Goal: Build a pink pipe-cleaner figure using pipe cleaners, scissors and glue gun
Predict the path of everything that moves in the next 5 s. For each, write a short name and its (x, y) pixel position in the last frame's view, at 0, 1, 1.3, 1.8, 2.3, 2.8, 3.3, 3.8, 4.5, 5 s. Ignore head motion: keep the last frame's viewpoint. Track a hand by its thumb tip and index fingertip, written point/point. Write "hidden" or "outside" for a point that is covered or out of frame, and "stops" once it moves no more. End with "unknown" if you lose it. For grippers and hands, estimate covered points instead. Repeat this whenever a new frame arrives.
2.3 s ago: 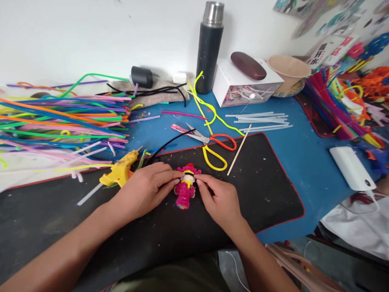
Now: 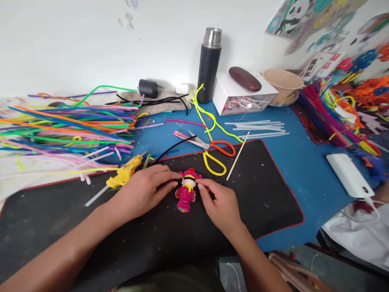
short black pipe-cleaner piece: hidden (170, 183) (170, 183) (170, 183) (172, 180) (178, 191) (185, 198) (195, 192) (191, 181) (193, 179)
right hand: (201, 185)/(194, 183) (220, 212)/(198, 206) outside/(139, 241) (197, 242)/(178, 242) (199, 204)/(193, 212) (196, 194)/(191, 190) (192, 198)/(188, 200) (203, 195)/(200, 197) (199, 186)/(196, 187) (203, 185)/(197, 183)

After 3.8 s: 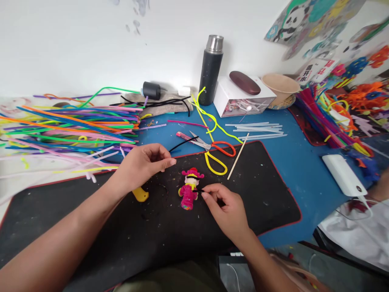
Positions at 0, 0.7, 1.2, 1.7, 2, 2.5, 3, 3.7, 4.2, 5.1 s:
short black pipe-cleaner piece: (198, 191) (194, 180) (196, 178) (195, 177) (194, 177) (194, 178) (192, 178) (193, 177) (194, 177) (197, 180)
left hand: (179, 161)/(168, 164) (191, 179)/(191, 179) (192, 177)/(188, 180) (189, 176)/(188, 179) (189, 176)/(188, 179) (189, 176)/(188, 179) (186, 173)/(186, 174) (186, 183)/(192, 180) (186, 185)/(193, 180) (190, 185)/(196, 184)
right hand: (206, 193)/(203, 195) (202, 184)/(198, 185) (206, 183)/(200, 181) (204, 186)/(197, 182) (203, 187)/(196, 183) (203, 187)/(196, 183) (201, 188)/(195, 183) (201, 187)/(194, 183) (201, 188)/(195, 183) (207, 185)/(201, 183)

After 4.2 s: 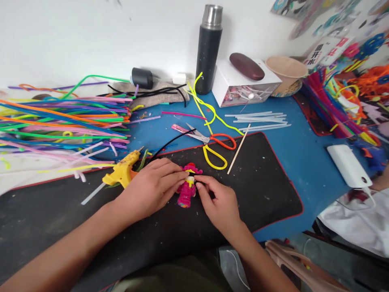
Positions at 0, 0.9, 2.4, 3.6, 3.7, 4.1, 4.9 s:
short black pipe-cleaner piece: hidden hidden hidden (154, 163) (154, 163) (157, 163) (191, 182)
left hand: (182, 182)/(190, 177) (187, 183)/(194, 180) (182, 175)/(187, 175) (150, 150)/(145, 154) (147, 149)/(145, 153) (158, 166)/(156, 167) (189, 185)/(182, 194)
right hand: (199, 184)/(193, 179) (206, 181)/(199, 179) (204, 182)/(197, 183) (202, 187)/(202, 189) (203, 188)/(205, 193) (210, 190)/(211, 204) (200, 186)/(196, 183)

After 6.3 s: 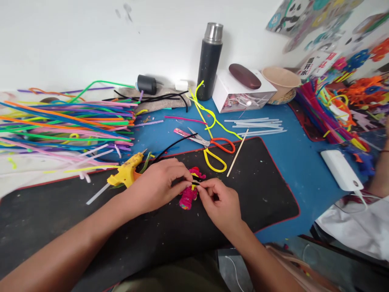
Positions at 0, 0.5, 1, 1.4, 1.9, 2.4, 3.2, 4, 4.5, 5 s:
left hand: (190, 181)/(192, 185) (191, 180)/(190, 184) (192, 179)/(186, 181) (192, 179)/(187, 182) (181, 182)/(185, 181) (184, 186)/(189, 182) (192, 178)/(195, 176) stops
right hand: (201, 186)/(200, 190) (201, 186)/(200, 189) (205, 188)/(199, 185) stops

